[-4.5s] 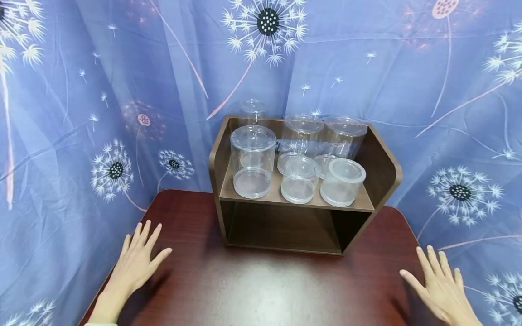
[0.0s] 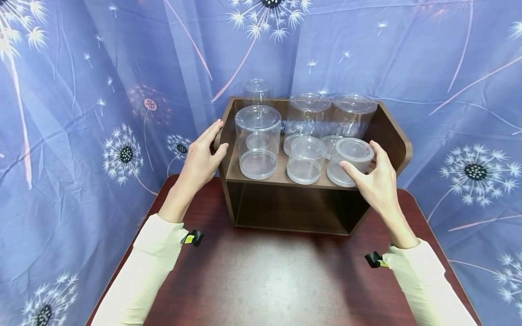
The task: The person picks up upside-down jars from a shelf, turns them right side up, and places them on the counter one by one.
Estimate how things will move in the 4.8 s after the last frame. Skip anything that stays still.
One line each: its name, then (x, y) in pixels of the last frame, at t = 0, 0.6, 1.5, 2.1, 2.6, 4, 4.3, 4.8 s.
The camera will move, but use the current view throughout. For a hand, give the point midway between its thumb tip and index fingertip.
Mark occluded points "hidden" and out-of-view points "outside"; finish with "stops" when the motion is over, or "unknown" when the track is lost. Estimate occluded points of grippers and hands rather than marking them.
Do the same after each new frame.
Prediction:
short frosted plastic jar: (350, 162) (350, 163) (366, 170) (382, 184) (382, 204) (329, 245) (325, 246) (317, 250)
left hand: (228, 133) (228, 133) (227, 133) (227, 132) (227, 132) (222, 184) (255, 221) (290, 250)
right hand: (360, 152) (360, 152) (378, 160) (398, 179) (397, 199) (342, 238) (337, 240) (329, 243)

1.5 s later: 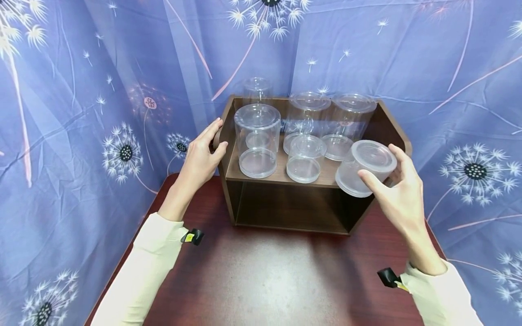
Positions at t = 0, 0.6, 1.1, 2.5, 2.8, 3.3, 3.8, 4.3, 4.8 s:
short frosted plastic jar: (365, 168) (382, 183) (382, 203) (328, 244) (324, 245) (317, 249) (308, 252) (307, 252) (297, 251)
left hand: (227, 131) (227, 131) (227, 131) (221, 183) (254, 219) (290, 249) (301, 255) (301, 257) (294, 255)
right hand: (377, 159) (397, 178) (397, 198) (341, 237) (336, 239) (328, 242) (322, 246) (320, 246) (329, 238)

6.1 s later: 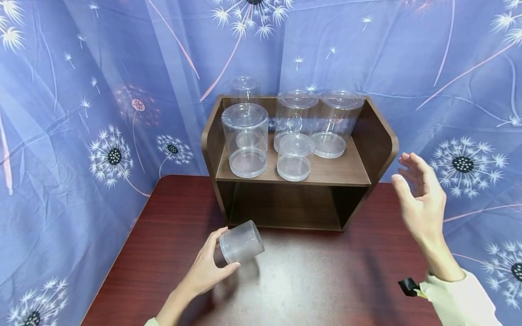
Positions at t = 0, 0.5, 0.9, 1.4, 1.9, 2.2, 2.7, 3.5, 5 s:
short frosted plastic jar: (241, 244) (230, 242) (220, 239) (206, 237) stops
left hand: (236, 246) (225, 243) (214, 237) (202, 234) (200, 234) (202, 235) (203, 234) (206, 233) (204, 220)
right hand: (404, 166) (402, 144) (400, 136) (395, 135) stops

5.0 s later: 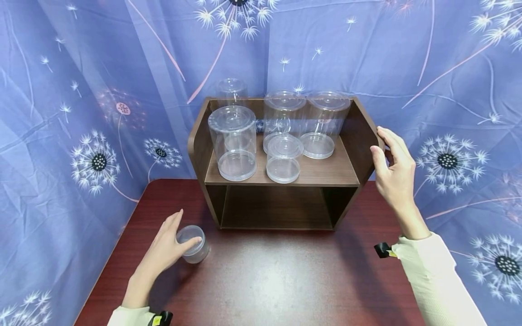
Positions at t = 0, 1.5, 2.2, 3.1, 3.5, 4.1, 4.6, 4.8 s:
tall wide clear plastic jar: (234, 143) (234, 143) (234, 143) (235, 142) (235, 142) (235, 143) (233, 149) (230, 155)
left hand: (193, 224) (204, 119) (224, 114) (231, 118) (232, 118) (231, 119) (228, 125) (226, 131)

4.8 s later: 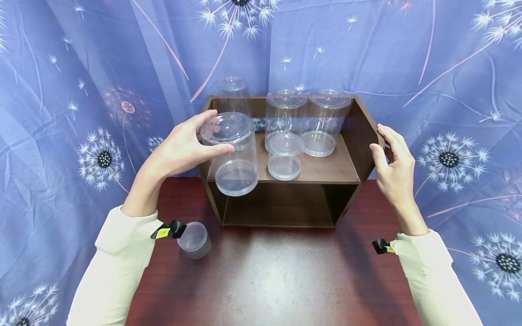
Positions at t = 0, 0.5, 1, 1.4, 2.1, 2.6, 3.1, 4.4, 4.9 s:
tall wide clear plastic jar: (232, 153) (230, 175) (231, 198) (237, 210) (246, 219) (254, 223) (255, 225) (274, 231) (276, 235)
left hand: (228, 128) (226, 151) (229, 175) (235, 188) (243, 201) (249, 208) (245, 212) (251, 220) (254, 223)
right hand: (379, 136) (378, 137) (377, 138) (378, 138) (378, 135) (384, 143) (374, 196) (303, 245) (300, 249)

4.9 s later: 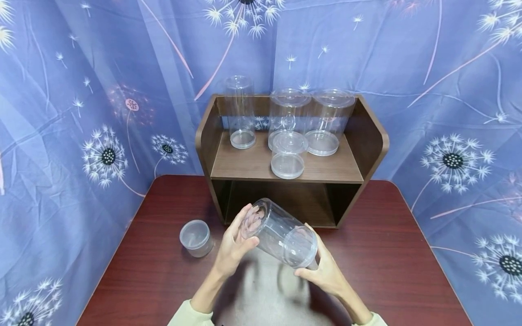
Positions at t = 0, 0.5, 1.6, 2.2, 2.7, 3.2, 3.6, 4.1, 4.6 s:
tall wide clear plastic jar: (279, 234) (285, 238) (309, 236) (338, 234) (358, 235) (378, 236) (400, 236) (431, 237) (428, 233)
left hand: (257, 222) (260, 227) (208, 176) (195, 136) (208, 126) stops
right hand: (303, 248) (307, 249) (336, 242) (369, 240) (390, 242) (412, 243) (437, 242) (468, 236) (458, 229)

